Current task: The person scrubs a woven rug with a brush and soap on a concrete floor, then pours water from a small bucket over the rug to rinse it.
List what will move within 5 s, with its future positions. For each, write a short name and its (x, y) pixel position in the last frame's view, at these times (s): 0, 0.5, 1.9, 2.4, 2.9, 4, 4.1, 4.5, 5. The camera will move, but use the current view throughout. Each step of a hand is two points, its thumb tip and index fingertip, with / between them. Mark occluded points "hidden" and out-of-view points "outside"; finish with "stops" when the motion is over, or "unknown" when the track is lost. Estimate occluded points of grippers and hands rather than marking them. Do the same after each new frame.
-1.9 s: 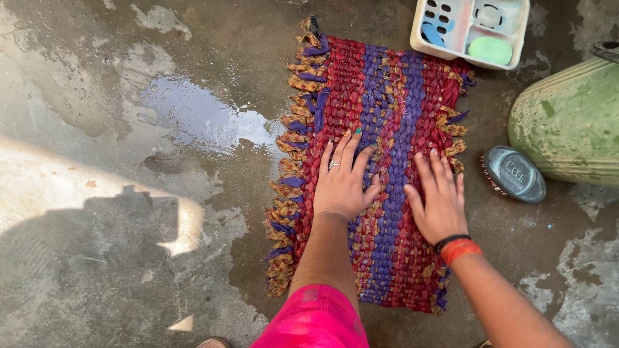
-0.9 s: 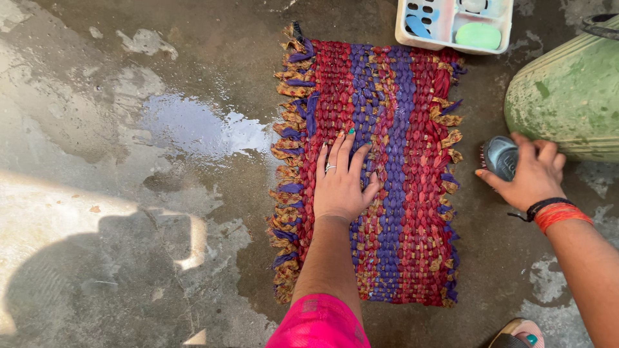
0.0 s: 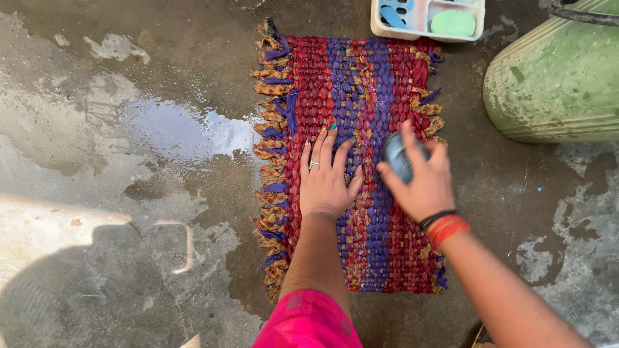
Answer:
oval blue-grey scrub brush with red and white bristles: (402, 158) (379, 188) (402, 170) (396, 171) (406, 178) (405, 171) (406, 171) (429, 185) (494, 199)
left hand: (359, 167)/(348, 138) (356, 167)/(346, 140) (356, 168)/(347, 139) (357, 168)/(347, 140) (356, 168)/(347, 139) (357, 158)/(347, 130) (358, 158)/(349, 131) (360, 171)/(355, 143) (391, 128)/(402, 105)
right hand: (382, 171)/(408, 123) (365, 206)/(383, 154) (386, 190)/(403, 137) (379, 192)/(399, 135) (389, 192)/(417, 145) (385, 182)/(419, 144) (386, 181)/(420, 142) (408, 187)/(447, 154) (546, 192)/(505, 148)

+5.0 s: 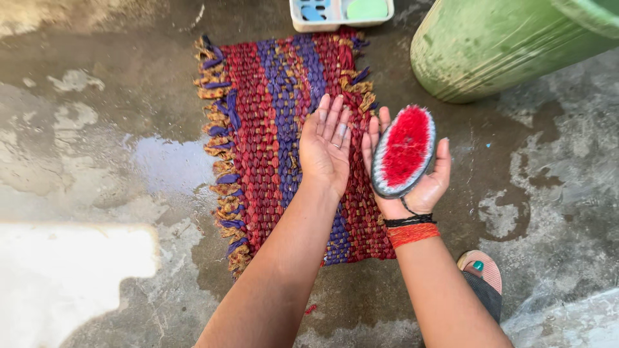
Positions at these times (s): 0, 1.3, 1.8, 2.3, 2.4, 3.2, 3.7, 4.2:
oval blue-grey scrub brush with red and white bristles: (403, 152) hidden hidden hidden hidden outside (581, 207) (383, 260)

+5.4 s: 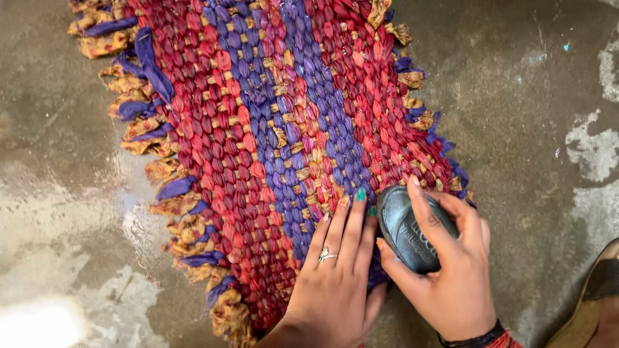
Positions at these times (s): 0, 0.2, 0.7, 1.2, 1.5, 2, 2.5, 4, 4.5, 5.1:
oval blue-grey scrub brush with red and white bristles: (416, 230) (413, 213) (424, 227) (437, 244) (436, 243) (418, 200) (408, 213) (351, 163) (280, 147) (298, 61)
left hand: (386, 289)/(366, 216) (396, 293)/(366, 216) (382, 272)/(372, 222) (387, 294)/(376, 224) (384, 253)/(374, 204) (371, 231)/(365, 169) (369, 258)/(344, 181) (333, 208)/(284, 109) (279, 222)/(234, 111) (284, 231)/(234, 97)
right hand: (386, 250)/(412, 186) (385, 233)/(408, 171) (394, 247)/(418, 183) (410, 267)/(428, 201) (405, 259)/(435, 198) (389, 222)/(412, 153) (383, 232)/(398, 165) (335, 185)/(332, 103) (291, 181)/(255, 104) (307, 112)/(266, 16)

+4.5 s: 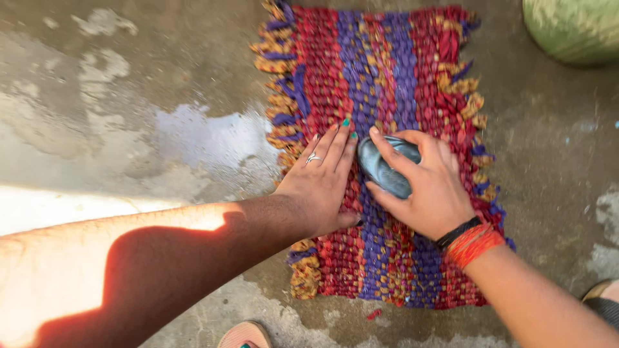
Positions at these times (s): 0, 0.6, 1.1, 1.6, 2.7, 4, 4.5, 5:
oval blue-grey scrub brush with red and white bristles: (390, 166) (417, 123) (454, 139) (413, 179) (375, 251) (486, 200) (482, 218) (482, 218)
left hand: (355, 220)/(349, 137) (356, 228)/(351, 128) (361, 227)/(356, 124) (361, 229)/(355, 134) (353, 260)/(349, 158) (356, 248)/(362, 173) (350, 253)/(388, 206) (338, 238)/(364, 184)
right hand: (376, 193)/(374, 137) (401, 151)/(399, 90) (423, 161)/(459, 101) (389, 204)/(414, 145) (364, 276)/(365, 217) (451, 210)/(488, 153) (387, 221)/(389, 199) (401, 210)/(411, 204)

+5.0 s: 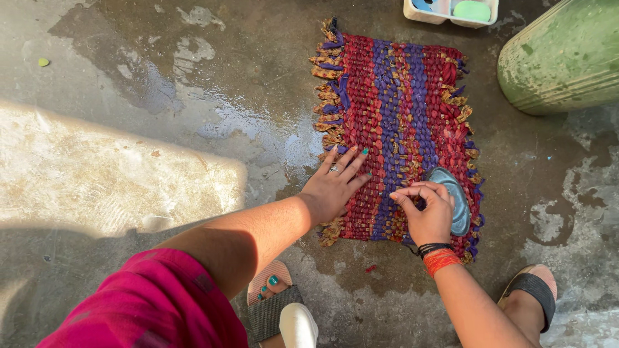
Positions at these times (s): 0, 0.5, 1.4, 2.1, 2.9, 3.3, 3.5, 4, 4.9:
left hand: (346, 212)/(370, 175) (337, 203)/(363, 165) (330, 205)/(361, 163) (333, 208)/(359, 163) (331, 208)/(360, 164) (330, 207)/(359, 164) (332, 210)/(359, 164) stops
right hand: (393, 196)/(400, 193) (381, 203)/(385, 194) (379, 199)/(385, 195) (383, 196)/(388, 193) (394, 194)/(388, 189) (379, 209)/(376, 186) (378, 217)/(365, 200) (386, 197)/(382, 183) (382, 189)/(385, 188)

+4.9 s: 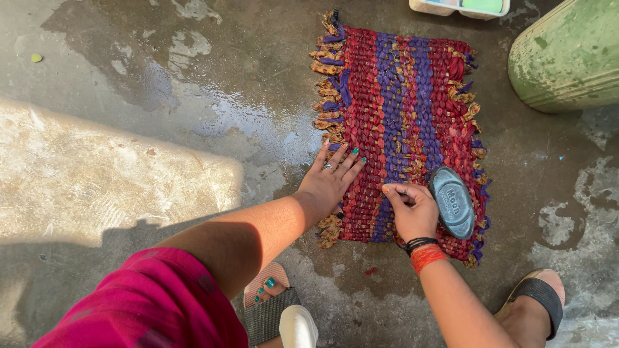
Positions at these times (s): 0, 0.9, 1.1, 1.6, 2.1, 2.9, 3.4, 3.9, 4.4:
oval blue-grey scrub brush with red and white bristles: (453, 202) (453, 202) (453, 202) (448, 194) (381, 201) (411, 177) (415, 180) (403, 206) (380, 212)
right hand: (386, 189)/(390, 188) (371, 188)/(382, 190) (375, 193)/(384, 187) (418, 203)/(458, 164) (368, 222)/(378, 169) (400, 201)/(420, 153) (404, 203)/(424, 155) (408, 229)/(407, 174) (378, 236)/(384, 182)

